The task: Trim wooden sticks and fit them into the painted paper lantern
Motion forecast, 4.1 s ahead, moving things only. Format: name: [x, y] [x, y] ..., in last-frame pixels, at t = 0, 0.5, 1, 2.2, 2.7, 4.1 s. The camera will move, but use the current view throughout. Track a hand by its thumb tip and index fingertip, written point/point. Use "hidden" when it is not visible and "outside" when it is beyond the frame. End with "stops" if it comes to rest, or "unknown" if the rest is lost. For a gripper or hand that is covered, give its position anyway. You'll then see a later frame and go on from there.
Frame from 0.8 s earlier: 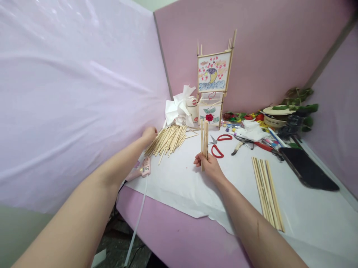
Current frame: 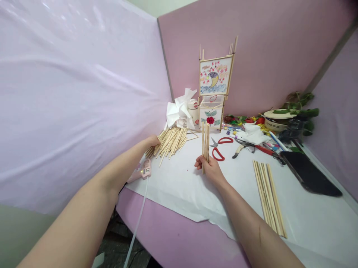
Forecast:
single wooden stick: hidden hidden [159, 137] [188, 135] [192, 138] hidden
right hand: [200, 156]/[198, 160] [200, 156]/[198, 161] [200, 155]/[198, 161] [202, 155]/[199, 160] [202, 155]/[199, 159] [196, 167]/[195, 172]

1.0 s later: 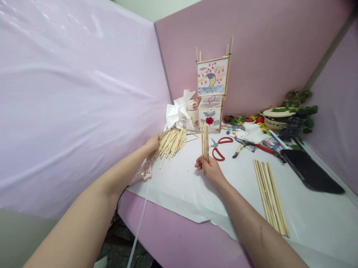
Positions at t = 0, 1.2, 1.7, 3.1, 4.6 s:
single wooden stick: [159, 139] [188, 136] [191, 139] hidden hidden
left hand: [161, 143]/[160, 141] [190, 138]/[192, 138] [194, 143]/[197, 145] [207, 161]/[211, 155] [206, 163]/[209, 158]
right hand: [200, 156]/[198, 161] [202, 156]/[199, 160] [202, 155]/[199, 159] [196, 168]/[196, 173] [204, 169]/[203, 169]

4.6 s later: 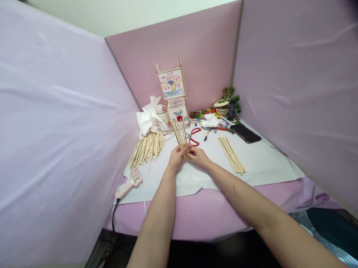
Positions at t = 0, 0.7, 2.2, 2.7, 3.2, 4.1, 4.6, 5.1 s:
single wooden stick: hidden hidden hidden [126, 145] [157, 130] [186, 139] hidden hidden
right hand: [187, 154]/[186, 155] [186, 150]/[188, 141] [136, 158]/[138, 160] [127, 136]/[127, 137] [157, 122]/[165, 121] [188, 151]/[187, 153] [189, 152]/[187, 155] [187, 149]/[190, 148]

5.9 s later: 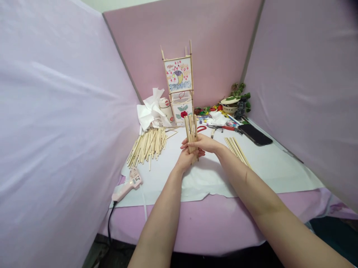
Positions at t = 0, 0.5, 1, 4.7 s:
bundle of wooden sticks: [192, 138] [186, 138] [188, 139] [182, 138]
left hand: [200, 149]/[200, 149] [195, 147]/[195, 145] [196, 148]/[196, 146] [191, 148]/[190, 147]
right hand: [187, 145]/[184, 143] [189, 141]/[189, 142] [188, 141]/[189, 142] [156, 169]/[156, 158]

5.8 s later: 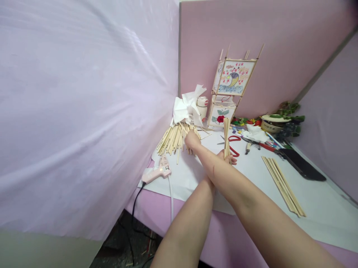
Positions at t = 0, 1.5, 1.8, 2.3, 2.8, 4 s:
bundle of wooden sticks: [227, 141] [223, 141] [226, 141] [230, 142] [237, 144] [243, 146]
single wooden stick: hidden [237, 115] [247, 143] [243, 143] hidden hidden
left hand: [235, 157]/[233, 155] [231, 151]/[230, 149] [234, 153]/[233, 152] [239, 156]/[238, 153] [245, 159]/[244, 154] [249, 161]/[247, 164]
right hand: [187, 139]/[189, 135] [232, 138]/[228, 137] [242, 155]/[238, 152] [242, 158]/[238, 152] [244, 159]/[242, 149] [241, 153]/[230, 147]

